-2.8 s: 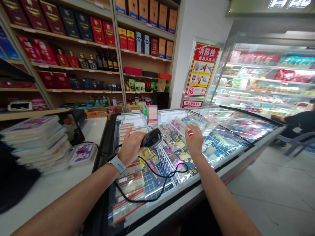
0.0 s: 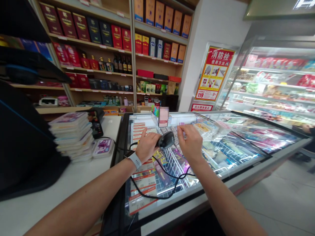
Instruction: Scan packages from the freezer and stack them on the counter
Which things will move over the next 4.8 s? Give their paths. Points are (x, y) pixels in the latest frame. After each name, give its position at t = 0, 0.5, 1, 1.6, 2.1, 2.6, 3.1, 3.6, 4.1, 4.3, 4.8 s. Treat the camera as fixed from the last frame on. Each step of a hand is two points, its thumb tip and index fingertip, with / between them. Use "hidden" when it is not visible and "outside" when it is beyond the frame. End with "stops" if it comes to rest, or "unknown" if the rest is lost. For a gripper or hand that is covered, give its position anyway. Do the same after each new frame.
clear pack with purple label: (103, 146) (103, 146) (98, 148) (98, 150) (100, 144) (154, 128) (190, 128) (190, 135) (191, 136) (192, 135) (187, 134)
right hand: (180, 129)/(177, 129) (106, 150)/(111, 149) (95, 163)/(99, 146) (104, 155)/(102, 157) (109, 149)/(105, 148) (155, 133)/(155, 129) (190, 132)/(192, 133) (194, 136)/(194, 138) (193, 138)/(195, 137) (192, 140)/(195, 134) (191, 139)/(191, 137)

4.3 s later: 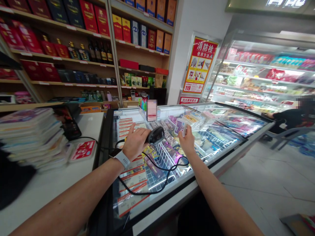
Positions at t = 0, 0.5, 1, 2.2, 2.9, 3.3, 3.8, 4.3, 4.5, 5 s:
clear pack with purple label: (181, 127) (176, 126) stops

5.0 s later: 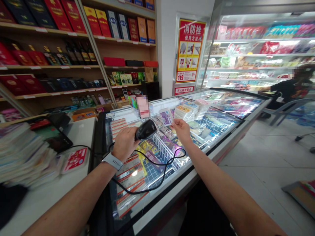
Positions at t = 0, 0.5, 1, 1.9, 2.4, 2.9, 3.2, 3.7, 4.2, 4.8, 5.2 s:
clear pack with purple label: (166, 117) (166, 118) (167, 117) (172, 114) (185, 107) (183, 108) (182, 109) stops
right hand: (172, 122)/(173, 121) (172, 123)/(173, 121) (172, 123)/(174, 121) (178, 119)/(178, 116) (190, 110)/(188, 107) (187, 113)/(184, 111) (187, 112)/(184, 109) (186, 113)/(184, 110) (185, 111)/(184, 107) (117, 126)/(116, 120) (65, 168)/(71, 154)

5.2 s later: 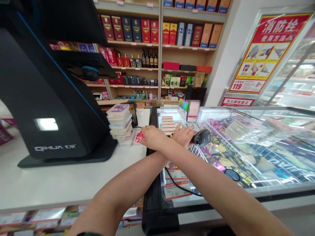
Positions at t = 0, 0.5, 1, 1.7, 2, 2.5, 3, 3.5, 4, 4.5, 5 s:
clear pack with red label: (139, 137) (139, 138) (139, 142) (147, 131) (174, 120) (224, 118) (222, 129) (221, 129) (217, 127) stops
right hand: (140, 140)/(143, 133) (138, 151)/(140, 139) (138, 151)/(141, 140) (150, 132)/(152, 131) (182, 125)/(178, 120) (228, 123)/(230, 120) (233, 129)/(231, 129) (225, 131)/(230, 126) (223, 132)/(221, 130) (224, 132)/(223, 127) (225, 131)/(223, 128)

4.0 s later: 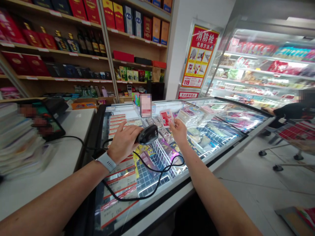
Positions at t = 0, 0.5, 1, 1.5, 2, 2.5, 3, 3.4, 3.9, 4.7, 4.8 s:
black corded barcode scanner: (148, 134) (147, 134) (147, 133) (146, 132) (146, 131) (143, 128) stops
left hand: (137, 140)/(144, 131) (137, 139)/(144, 131) (137, 138)/(143, 130) (137, 138)/(143, 130) (137, 137)/(143, 129) (137, 133)/(139, 125) (138, 132)/(138, 123) (138, 133)/(138, 123) (139, 133)/(137, 127) stops

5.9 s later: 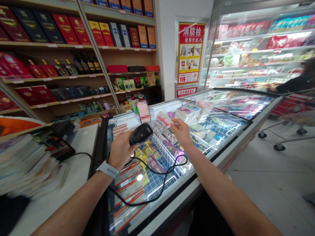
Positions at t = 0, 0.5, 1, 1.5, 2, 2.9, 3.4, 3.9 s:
clear pack with red label: (164, 120) (196, 129) (192, 131) (192, 131) (191, 131) (189, 133) stops
left hand: (137, 140)/(137, 132) (138, 140)/(137, 133) (137, 140)/(137, 134) (137, 140)/(138, 134) (137, 141)/(138, 135) (138, 145)/(140, 137) (140, 146)/(140, 139) (136, 141)/(139, 139)
right hand: (171, 123)/(171, 121) (200, 132)/(198, 129) (196, 137)/(196, 137) (196, 136)/(196, 138) (195, 134)/(195, 136) (165, 123)/(166, 123) (130, 124)/(132, 124) (77, 143)/(82, 137)

